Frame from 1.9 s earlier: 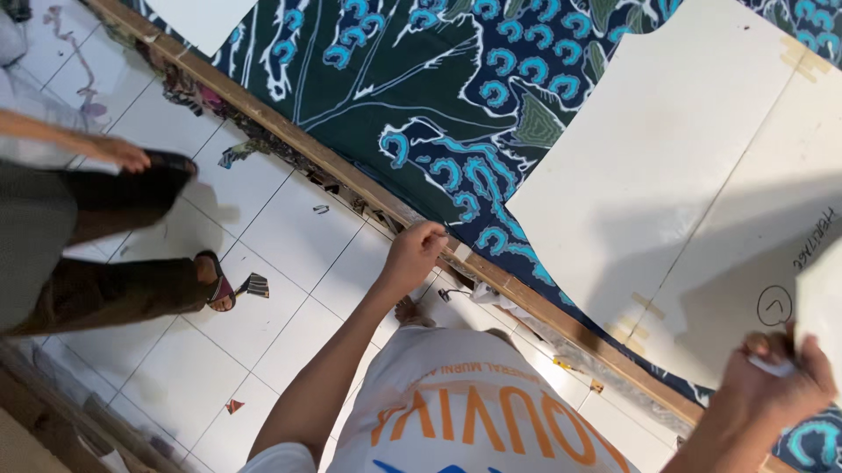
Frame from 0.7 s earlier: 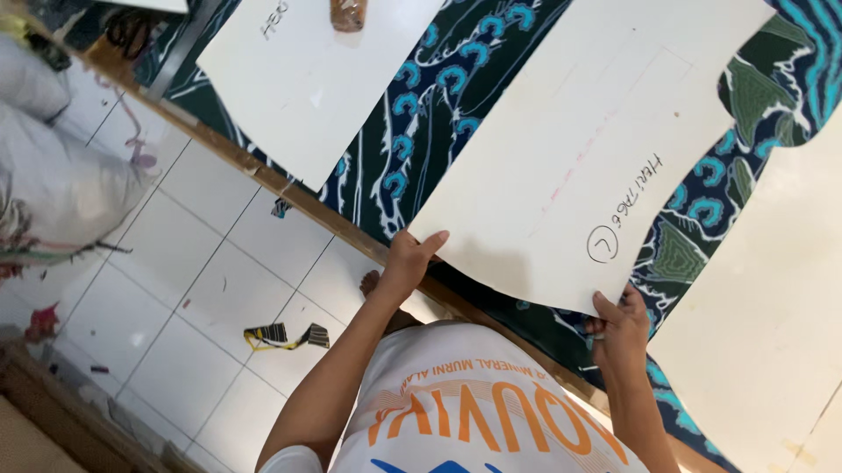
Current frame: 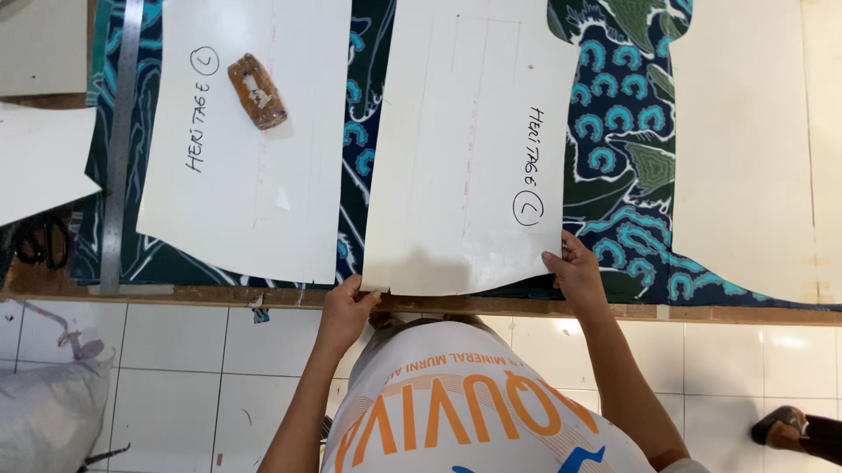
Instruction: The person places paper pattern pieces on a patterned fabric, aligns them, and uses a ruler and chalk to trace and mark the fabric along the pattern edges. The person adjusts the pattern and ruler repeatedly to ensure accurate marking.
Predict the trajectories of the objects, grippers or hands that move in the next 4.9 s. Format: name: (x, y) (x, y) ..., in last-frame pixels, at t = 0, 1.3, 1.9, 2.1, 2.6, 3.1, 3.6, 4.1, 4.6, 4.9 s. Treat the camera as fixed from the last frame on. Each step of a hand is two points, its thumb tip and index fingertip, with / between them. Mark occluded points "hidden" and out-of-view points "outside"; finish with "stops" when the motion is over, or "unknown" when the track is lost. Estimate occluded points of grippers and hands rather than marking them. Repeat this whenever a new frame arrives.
white shirt-front pattern with pocket outline: (471, 138) (439, 136) (439, 140) (443, 143) (441, 143) (423, 120) (377, 82) (381, 90) (419, 113) (422, 115)
left hand: (380, 290)/(382, 288) (344, 276)/(339, 288) (353, 277)/(357, 259) (353, 275)/(360, 255) (353, 275)/(371, 253) (349, 277)/(363, 253) stops
right hand: (544, 253)/(546, 231) (520, 235)/(529, 215) (517, 238)/(527, 221) (519, 239)/(530, 221) (514, 236)/(524, 221) (491, 207)/(500, 190) (406, 237)/(414, 205) (405, 234)/(414, 203) (477, 219)/(489, 199) (502, 228)/(515, 213)

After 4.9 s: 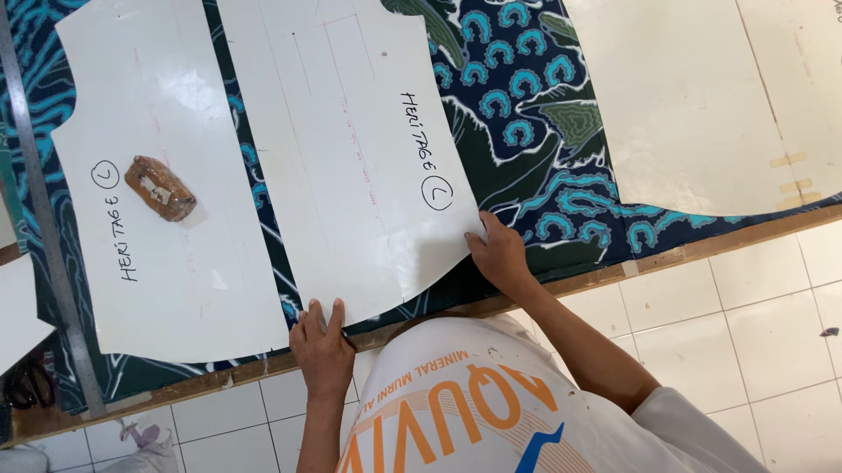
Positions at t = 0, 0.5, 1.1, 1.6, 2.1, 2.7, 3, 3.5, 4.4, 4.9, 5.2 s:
white shirt-front pattern with pocket outline: (349, 151) (350, 150) (337, 136) (324, 129) (338, 133) (344, 136) (346, 138) (355, 147) (351, 139) (346, 138) (343, 142)

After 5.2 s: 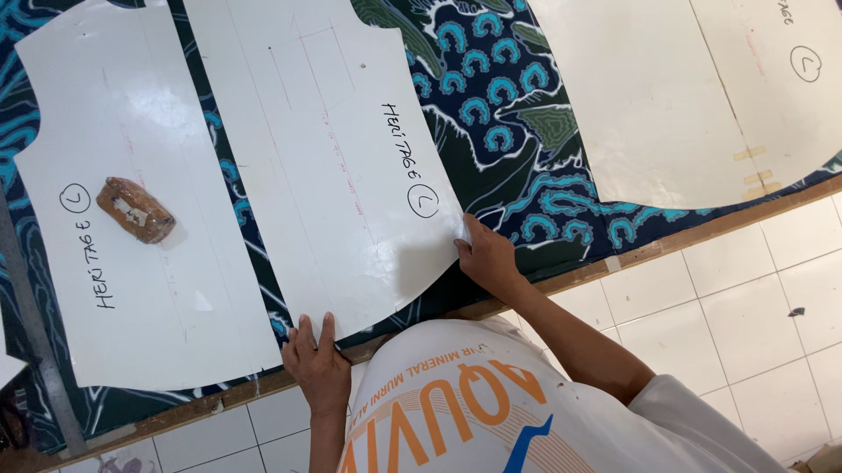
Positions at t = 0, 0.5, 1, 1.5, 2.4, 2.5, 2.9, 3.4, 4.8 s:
white shirt-front pattern with pocket outline: (326, 155) (354, 168) (367, 177) (368, 175) (374, 175) (375, 175) (371, 175) (353, 165) (373, 175)
right hand: (459, 244)/(466, 216) (471, 248)/(478, 224) (476, 256)/(483, 232) (476, 256)/(483, 232) (478, 258)/(485, 234) (479, 259)/(486, 234) (478, 257)/(485, 232) (476, 248)/(481, 224) (480, 257)/(489, 231)

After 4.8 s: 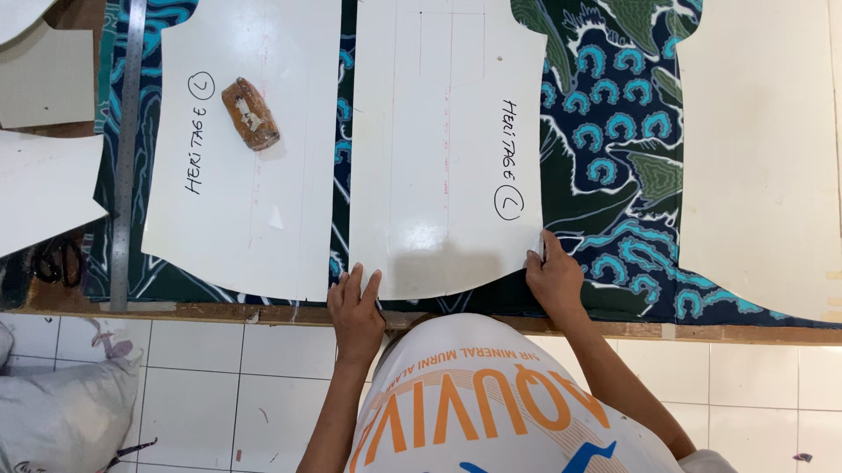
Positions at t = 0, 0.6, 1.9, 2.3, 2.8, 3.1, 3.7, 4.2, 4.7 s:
white shirt-front pattern with pocket outline: (445, 145) (452, 146) (488, 120) (540, 76) (546, 46) (512, 52) stops
white tailor's chalk: hidden hidden hidden hidden hidden hidden (227, 183) (138, 96) (130, 48)
long steel ruler: (128, 138) (128, 138) (128, 138) (128, 138) (128, 138) (128, 138) (128, 138) (92, 99) (131, 102)
left hand: (367, 299)/(378, 274) (372, 300)/(383, 274) (383, 282)/(384, 261) (321, 285)/(322, 270) (178, 273)/(176, 261) (109, 245)/(106, 235) (57, 175)/(53, 161) (110, 107)/(111, 89) (136, 106)/(134, 81)
right hand: (530, 254)/(546, 233) (536, 255)/(552, 234) (573, 207)/(578, 202) (622, 163)/(627, 153) (638, 145)/(647, 140) (592, 160)/(595, 167) (227, 184)/(226, 170) (133, 94)/(143, 91) (127, 52)/(131, 40)

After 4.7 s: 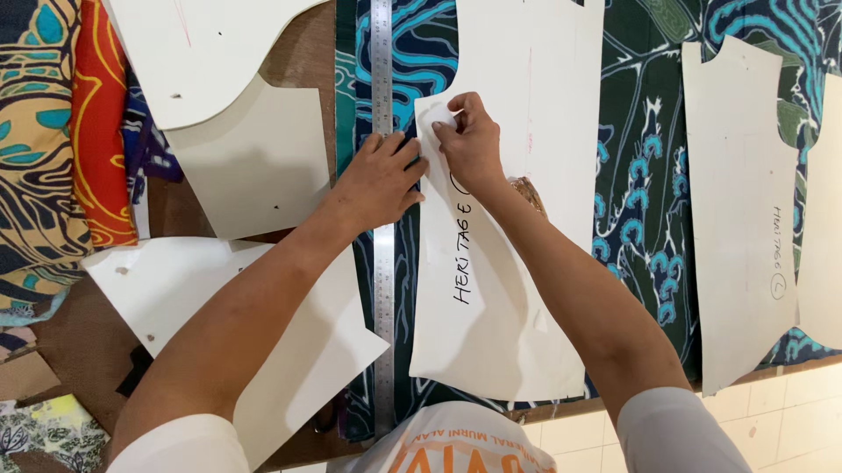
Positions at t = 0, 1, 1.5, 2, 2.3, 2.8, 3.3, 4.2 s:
white tailor's chalk: (443, 122) (461, 134) (408, 303) (385, 307) (382, 324) (447, 357) hidden hidden
long steel ruler: (383, 177) (385, 185) (345, 279) (344, 257) (343, 267) (352, 303) (352, 303) (330, 207)
white short-sleeve pattern piece: (243, 328) (243, 328) (243, 328) (243, 328) (243, 328) (215, 235) outside outside
left hand: (419, 200)/(422, 163) (418, 209)/(419, 174) (388, 203)/(393, 166) (383, 269)/(396, 202) (382, 265)/(395, 198) (292, 336)/(265, 280) outside (335, 245)/(319, 194)
right hand: (436, 124)/(449, 113) (457, 140)/(464, 127) (408, 308)/(410, 289) (384, 311)/(387, 293) (384, 324)/(383, 311) (448, 348)/(443, 339) (415, 381)/(428, 383) (326, 368)/(345, 357)

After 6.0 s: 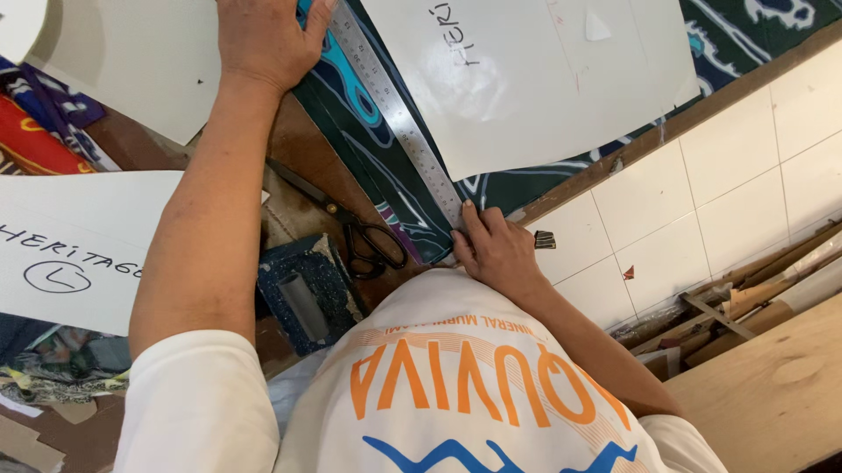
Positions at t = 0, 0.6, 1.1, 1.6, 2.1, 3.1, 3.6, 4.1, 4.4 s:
white tailor's chalk: hidden hidden hidden hidden (427, 21) hidden hidden (512, 193) (496, 165)
long steel ruler: (384, 92) (375, 73) (337, 49) (369, 66) (351, 47) (338, 45) (360, 68) (382, 91) (395, 105)
left hand: (321, 3)/(307, 2) outside outside outside outside outside unknown
right hand: (456, 234)/(466, 202) (458, 231)/(467, 199) (448, 239)/(457, 209) (466, 225)/(475, 202) (416, 20)/(415, 9) unknown

